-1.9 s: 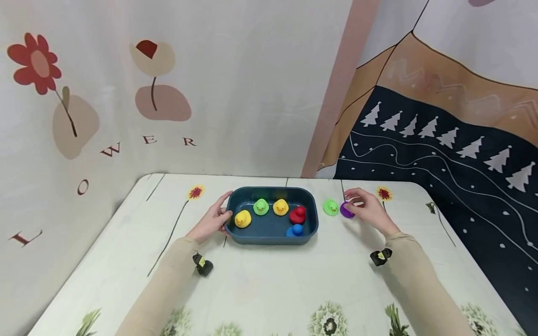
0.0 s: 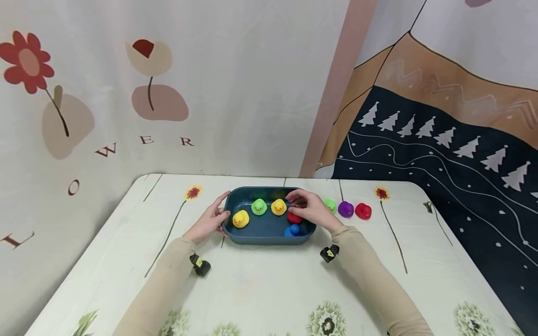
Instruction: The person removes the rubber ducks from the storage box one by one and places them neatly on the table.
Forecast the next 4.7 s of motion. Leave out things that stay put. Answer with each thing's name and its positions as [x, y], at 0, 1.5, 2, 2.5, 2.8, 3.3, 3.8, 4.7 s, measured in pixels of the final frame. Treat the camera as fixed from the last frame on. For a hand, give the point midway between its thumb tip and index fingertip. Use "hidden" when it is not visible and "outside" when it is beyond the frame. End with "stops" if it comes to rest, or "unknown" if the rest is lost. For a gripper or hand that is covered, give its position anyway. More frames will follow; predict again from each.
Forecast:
red rubber duck: [295, 217] [284, 220] [278, 222] [276, 218] [278, 217] [284, 214] [292, 211] [309, 210]
right hand: [281, 204] [274, 217] [269, 219] [267, 215] [269, 213] [276, 210] [284, 207] [303, 206]

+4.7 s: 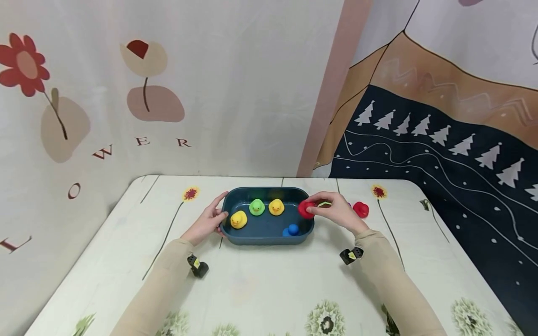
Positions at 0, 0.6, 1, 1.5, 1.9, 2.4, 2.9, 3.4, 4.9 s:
red rubber duck: [307, 209] [324, 211] [335, 213] [349, 211] [360, 208] [372, 207] [378, 207] stops
right hand: [300, 205] [318, 208] [330, 209] [343, 207] [356, 204] [367, 203] [373, 204] [374, 206] [371, 198]

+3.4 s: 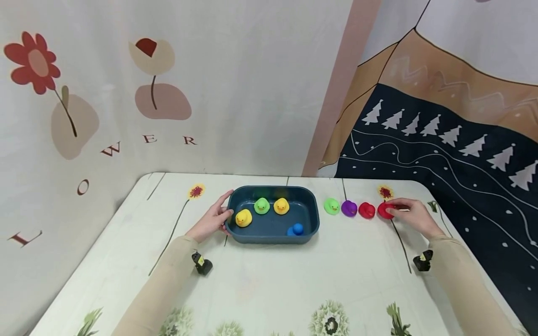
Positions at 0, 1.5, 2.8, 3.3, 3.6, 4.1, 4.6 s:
right hand: [381, 206] [377, 199] [337, 204] [320, 212] [311, 213] [292, 218] [284, 225]

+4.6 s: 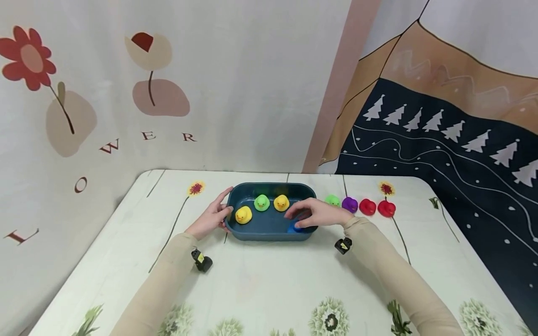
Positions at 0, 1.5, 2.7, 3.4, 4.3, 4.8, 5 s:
blue rubber duck: [296, 229] [293, 226] [289, 222] [295, 217] [307, 213] [313, 210] [317, 210]
right hand: [284, 222] [282, 225] [284, 218] [290, 213] [302, 208] [310, 205] [313, 205]

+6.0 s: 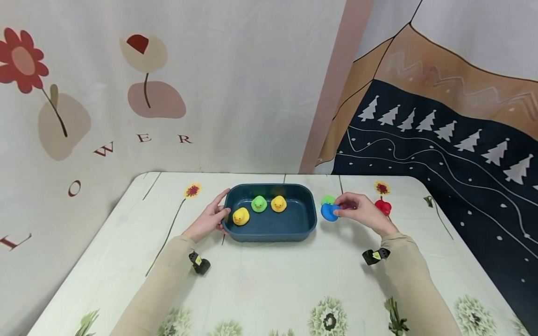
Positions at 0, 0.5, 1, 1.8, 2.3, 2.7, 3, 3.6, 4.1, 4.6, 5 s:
right hand: [328, 208] [332, 211] [331, 214] [330, 216] [329, 216] [330, 211] [328, 209] [319, 203] [306, 198] [291, 199] [285, 196]

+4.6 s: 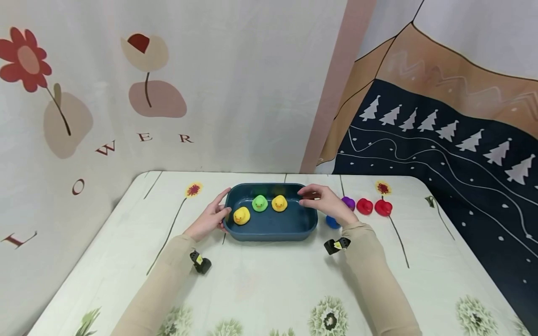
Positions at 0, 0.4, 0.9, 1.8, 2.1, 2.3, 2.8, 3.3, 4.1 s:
right hand: [292, 198] [286, 195] [278, 188] [269, 188] [268, 196] [267, 201] [266, 207] [267, 207] [269, 195]

